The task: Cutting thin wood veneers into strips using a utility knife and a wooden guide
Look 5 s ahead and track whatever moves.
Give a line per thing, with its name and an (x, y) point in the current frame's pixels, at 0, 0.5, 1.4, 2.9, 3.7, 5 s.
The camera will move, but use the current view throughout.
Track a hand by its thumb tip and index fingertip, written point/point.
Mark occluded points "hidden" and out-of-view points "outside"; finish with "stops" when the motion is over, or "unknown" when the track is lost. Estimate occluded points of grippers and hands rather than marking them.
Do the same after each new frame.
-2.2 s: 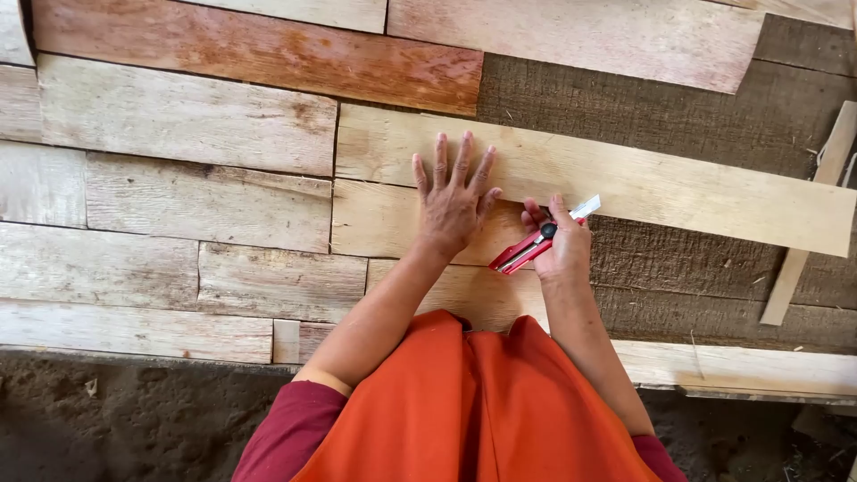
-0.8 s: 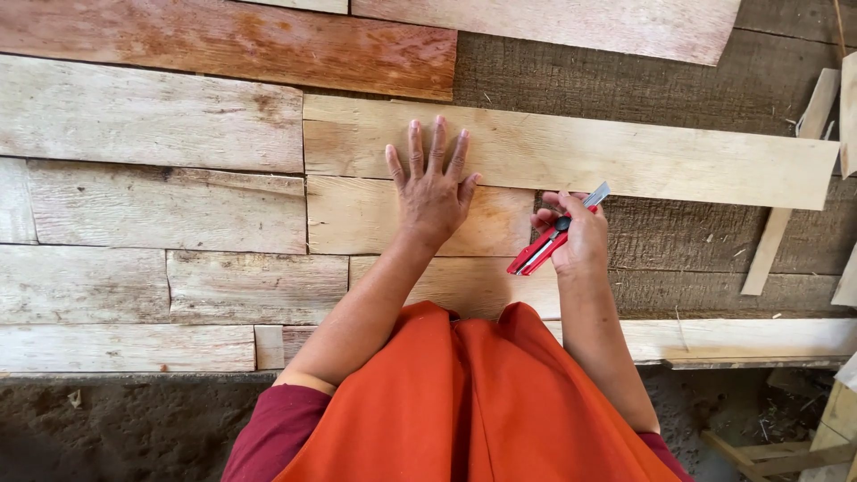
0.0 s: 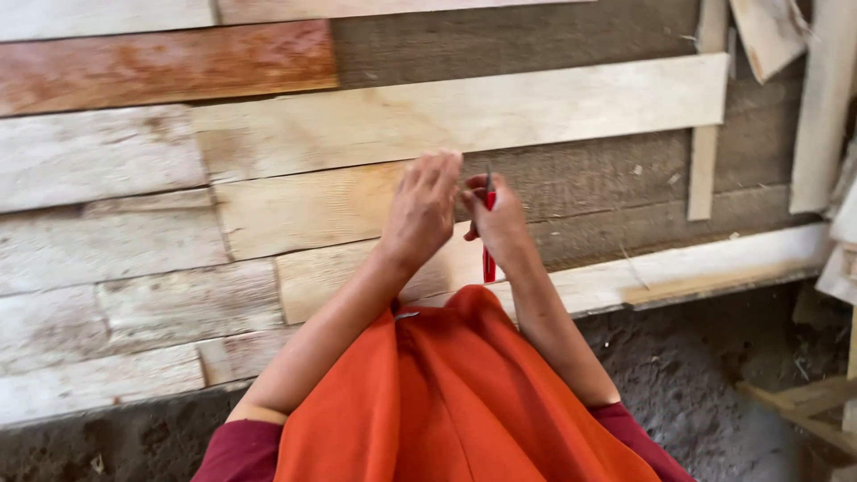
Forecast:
red utility knife: (489, 225) (743, 216) (794, 214) (464, 227) (448, 209) (436, 210)
narrow wooden guide stick: (707, 107) (707, 107) (745, 120) (474, 142) (429, 131) (433, 139)
left hand: (453, 188)/(461, 153) (700, 244)/(734, 217) (713, 187)/(705, 150) (350, 177)/(346, 153) (308, 163)/(301, 125) (371, 172)/(357, 129)
right hand: (465, 193)/(470, 185) (725, 213)/(751, 202) (790, 211)/(793, 199) (419, 226)/(467, 219) (421, 228)/(454, 200) (393, 220)/(440, 207)

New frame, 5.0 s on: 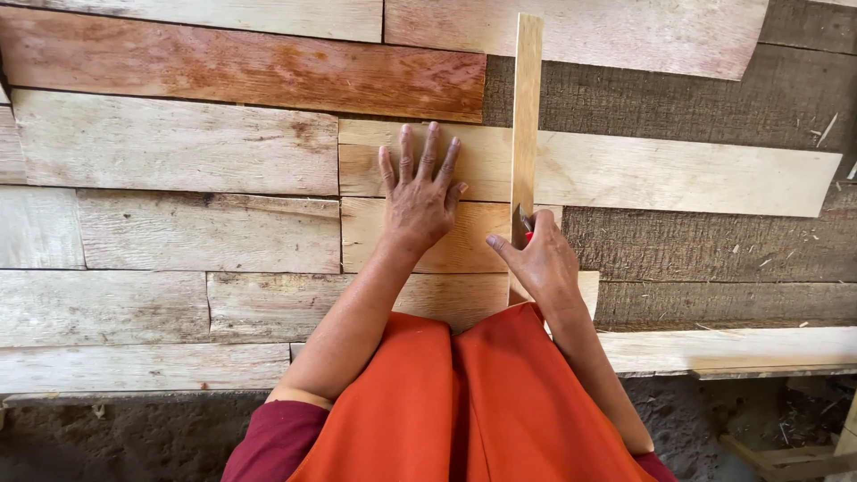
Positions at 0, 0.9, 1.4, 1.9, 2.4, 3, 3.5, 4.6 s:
red utility knife: (528, 233) (511, 234) (516, 235) (500, 238) (487, 250) stops
narrow wooden guide stick: (524, 161) (502, 162) (510, 165) (500, 167) (469, 162) (461, 158) stops
left hand: (464, 185)/(458, 142) (462, 182)/(455, 140) (460, 180)/(453, 139) (453, 169)/(448, 127) (456, 153)/(460, 114) (458, 154)/(458, 114) stops
right hand: (486, 237)/(527, 230) (474, 236)/(511, 225) (476, 233)/(516, 227) (465, 231)/(518, 194) (434, 232)/(481, 183) (436, 233)/(473, 182) (444, 234)/(475, 183) (445, 237)/(475, 184)

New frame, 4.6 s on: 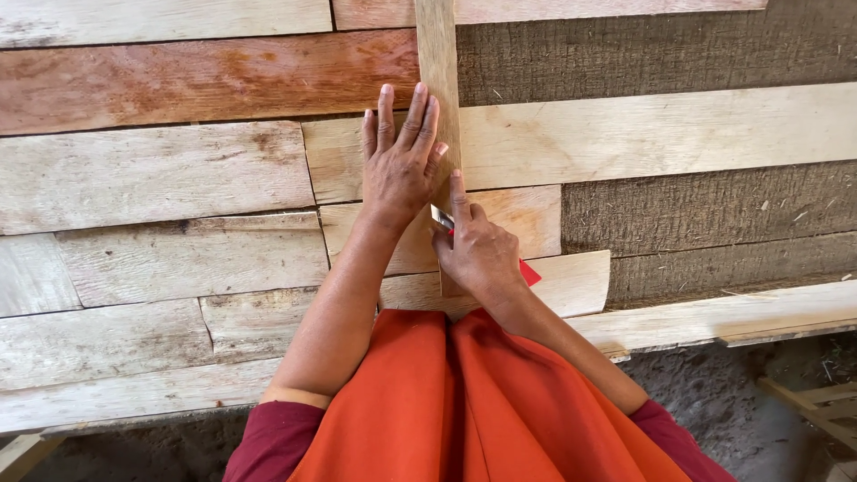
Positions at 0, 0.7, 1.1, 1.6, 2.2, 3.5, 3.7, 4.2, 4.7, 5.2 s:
red utility knife: (479, 244) (498, 217) (492, 179) (484, 160) (471, 158) (468, 216) (468, 221) (474, 233) (472, 169) (465, 159)
left hand: (445, 146)/(432, 99) (454, 155)/(436, 101) (459, 166)/(442, 105) (457, 169)/(444, 108) (456, 172)/(445, 110) (458, 169)/(441, 110) (457, 170)/(442, 110) stops
right hand: (437, 230)/(462, 171) (474, 196)/(474, 186) (478, 171)/(496, 148) (469, 172)/(493, 129) (460, 172)/(480, 123) (460, 240)/(479, 197) (464, 250)/(482, 208) (465, 250)/(483, 209) (462, 178)/(482, 134) (456, 172)/(475, 126)

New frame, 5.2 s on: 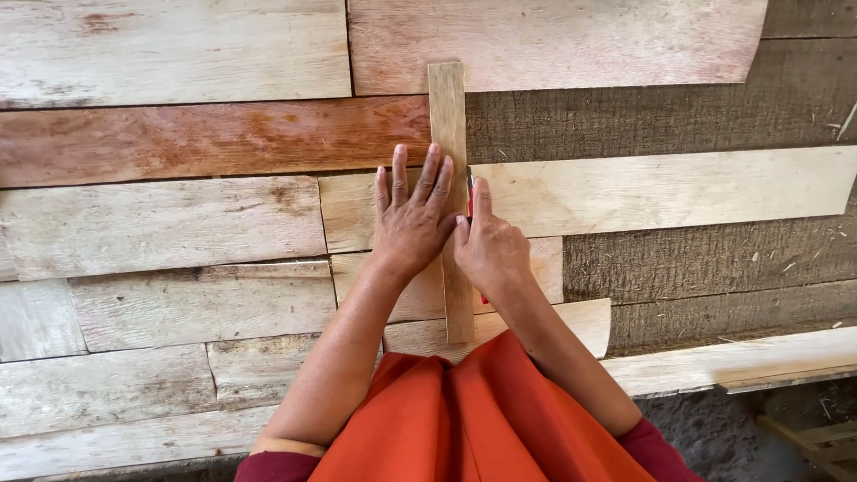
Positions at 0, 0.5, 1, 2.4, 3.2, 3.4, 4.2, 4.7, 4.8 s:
red utility knife: (471, 209) (471, 237) (471, 258) (472, 276) (473, 272) (470, 271) (538, 289) (553, 291) (554, 290)
left hand: (459, 221)/(450, 163) (458, 219)/(447, 164) (461, 218)/(446, 164) (466, 236)/(444, 160) (465, 235)/(444, 160) (465, 235)/(444, 160) (461, 216)/(461, 162) (451, 234)/(486, 181) (452, 232)/(485, 178)
right hand: (463, 221)/(480, 178) (463, 252)/(482, 212) (466, 285)/(481, 245) (470, 295)/(486, 256) (471, 292)/(482, 255) (474, 290)/(484, 253) (558, 264)/(559, 255) (566, 263)/(569, 252) (567, 262)/(573, 247)

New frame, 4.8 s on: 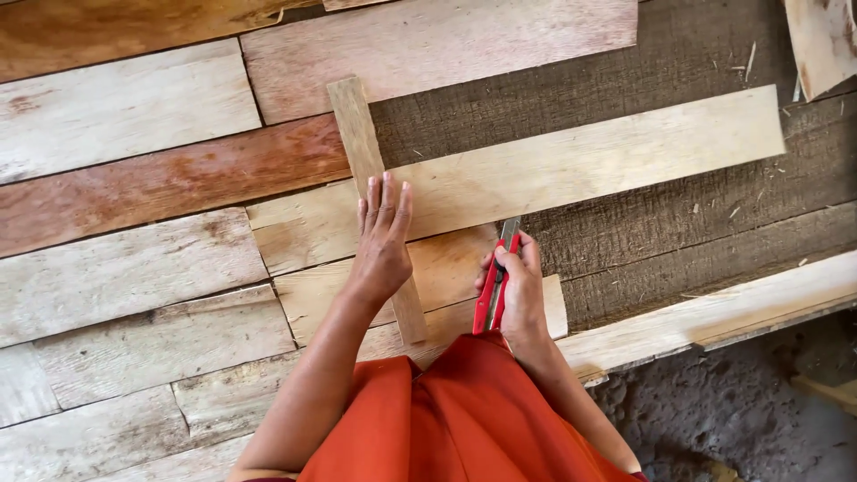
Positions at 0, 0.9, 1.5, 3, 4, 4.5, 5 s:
red utility knife: (495, 277) (505, 266) (561, 249) (498, 236) (304, 267) (301, 262) (291, 261)
narrow wooden guide stick: (379, 209) (379, 220) (397, 217) (480, 188) (492, 214) stops
long pale veneer strip: (520, 174) (555, 166) (626, 152) (603, 189) stops
short pale veneer piece: hidden hidden (362, 223) (372, 212) (381, 239) stops
left hand: (391, 241)/(407, 184) (394, 238)/(392, 185) (435, 241)/(434, 194) (381, 235)/(375, 193) (250, 288)/(219, 255) (224, 280)/(198, 248) (218, 279)/(182, 246)
right hand: (501, 249)/(506, 233) (519, 209)/(526, 225) (591, 205)/(597, 209) (470, 244)/(504, 217) (303, 283)/(308, 262) (301, 275)/(305, 254) (296, 273)/(292, 251)

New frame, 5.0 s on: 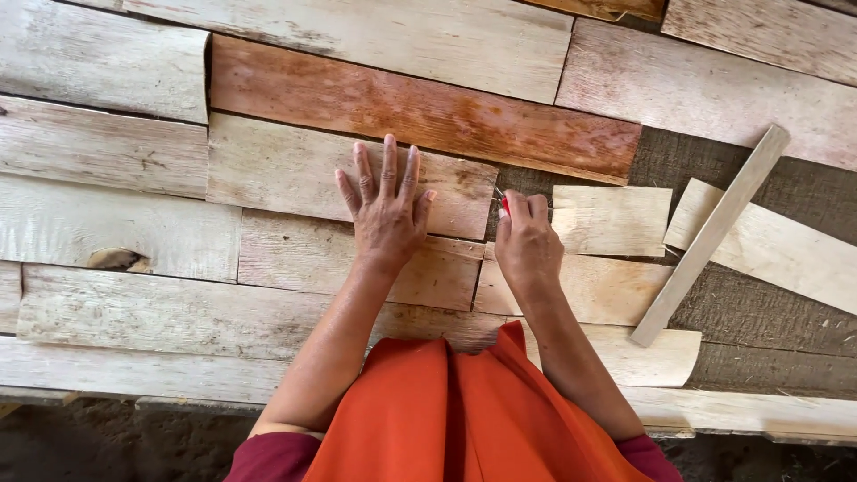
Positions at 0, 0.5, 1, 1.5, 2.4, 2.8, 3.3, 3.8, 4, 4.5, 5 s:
red utility knife: (505, 204) (504, 203) (503, 204) (503, 205) (503, 203) (502, 204) (516, 216) (594, 225) (610, 225) (640, 232) (660, 247)
left hand: (432, 193)/(417, 148) (432, 192)/(417, 148) (431, 193)/(415, 150) (431, 194)/(416, 151) (431, 192)/(415, 149) (431, 192)/(415, 149) (435, 191)/(417, 147) (534, 237)/(548, 202) (547, 220)/(559, 187) (571, 198)/(573, 189) (524, 186)/(530, 173)
right hand: (508, 217)/(508, 194) (508, 216)/(508, 194) (505, 215)/(508, 195) (504, 215)/(507, 196) (504, 217)/(506, 195) (504, 215)/(506, 195) (503, 220)/(513, 200) (577, 231)/(596, 216) (601, 230)/(611, 217) (622, 225)/(637, 211) (644, 223)/(650, 217)

